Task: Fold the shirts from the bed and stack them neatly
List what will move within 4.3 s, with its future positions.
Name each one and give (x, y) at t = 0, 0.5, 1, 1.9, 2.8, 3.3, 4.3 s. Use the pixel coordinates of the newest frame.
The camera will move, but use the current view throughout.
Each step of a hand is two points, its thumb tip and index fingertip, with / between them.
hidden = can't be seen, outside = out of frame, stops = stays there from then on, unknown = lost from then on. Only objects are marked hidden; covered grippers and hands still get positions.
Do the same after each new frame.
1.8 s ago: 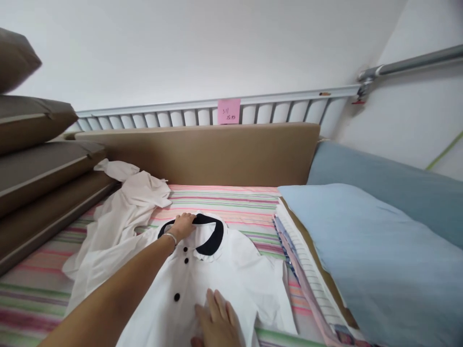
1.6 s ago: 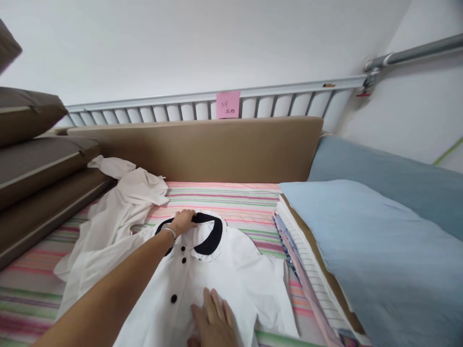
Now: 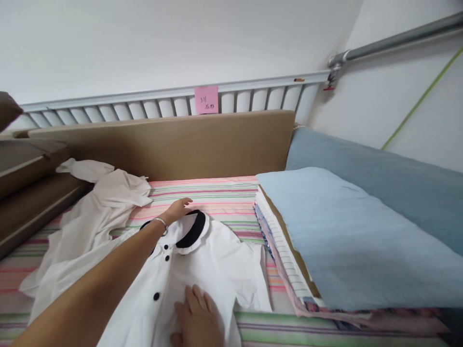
white shirt with black collar: (165, 287) (165, 287) (152, 328) outside outside outside outside
left hand: (190, 208)/(193, 203) (192, 267)/(192, 245) (204, 274)/(202, 252) (184, 242)/(185, 232) outside (161, 340)/(167, 334) (144, 266)/(148, 264)
right hand: (170, 337)/(172, 307) (254, 278)/(261, 259) (258, 272)/(260, 251) (227, 331)/outside outside outside outside

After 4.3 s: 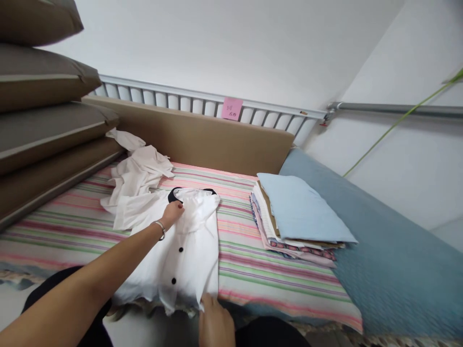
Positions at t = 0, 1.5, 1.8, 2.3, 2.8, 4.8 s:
white shirt with black collar: (179, 249) (177, 249) (176, 252) (175, 255) (175, 256) (183, 239)
left hand: (181, 208)/(183, 209) (196, 239)/(200, 237) (199, 346)/(199, 329) (195, 328)/(196, 330) (179, 330)/(181, 330) unknown
right hand: (210, 314)/(200, 305) (226, 307)/(222, 321) (218, 263)/(211, 256) (212, 250)/(209, 237) (208, 253)/(207, 243) (195, 198)/(200, 192)

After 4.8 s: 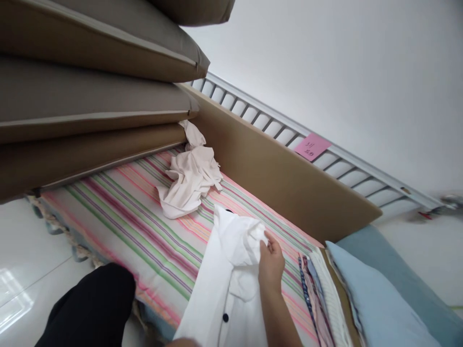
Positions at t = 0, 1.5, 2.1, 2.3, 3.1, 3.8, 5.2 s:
white shirt with black collar: (228, 284) (226, 304) (226, 316) (229, 336) outside (226, 283) (237, 278)
right hand: (261, 242)/(264, 235) outside outside outside outside (267, 274)/(270, 276) (274, 266)/(273, 264)

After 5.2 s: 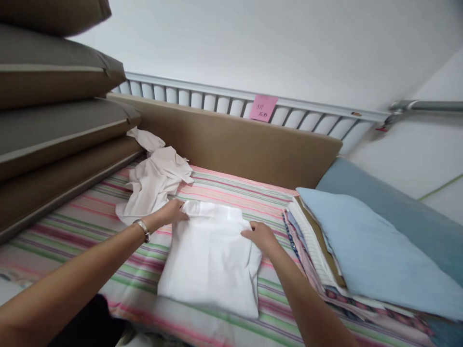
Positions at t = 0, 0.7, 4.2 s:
white shirt with black collar: (213, 258) (210, 272) (209, 274)
left hand: (188, 218)/(188, 214) (153, 287)/(173, 277) (172, 224)/(170, 228)
right hand: (244, 232)/(243, 231) (259, 318)/(241, 302) (252, 244)/(249, 243)

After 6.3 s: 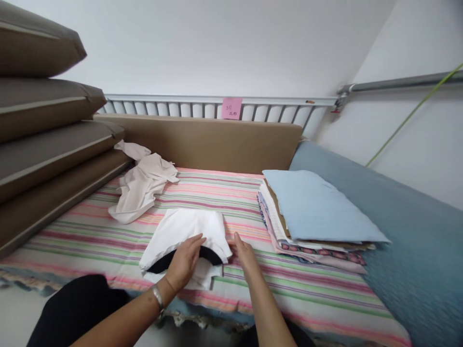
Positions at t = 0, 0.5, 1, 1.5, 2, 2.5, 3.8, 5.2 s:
white shirt with black collar: (187, 245) (185, 244) (184, 244) (186, 243) (185, 244) (183, 246) (180, 247) (169, 276)
left hand: (197, 250)/(207, 239) (199, 258)/(215, 239) (188, 258)/(200, 236) (200, 267)/(214, 245) (204, 283)/(221, 262) (176, 259)/(181, 245) (158, 247)/(156, 249) (154, 299)/(149, 300)
right hand: (235, 231)/(224, 242) (237, 231)/(225, 236) (226, 235)/(217, 241) (218, 241)/(211, 252) (223, 235)/(223, 230) (206, 250)/(207, 241) (209, 249)/(211, 253) (189, 290)/(179, 284)

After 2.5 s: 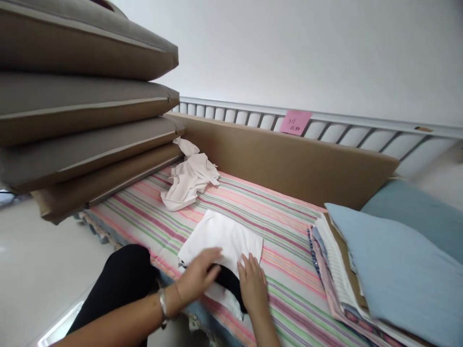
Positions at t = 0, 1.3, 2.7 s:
white shirt with black collar: (223, 255) (217, 254) (209, 282)
left hand: (215, 266)/(221, 253) (193, 242)/(190, 244) (188, 295)/(182, 292)
right hand: (241, 267)/(241, 257) (247, 269)/(245, 273) (224, 305)/(210, 291)

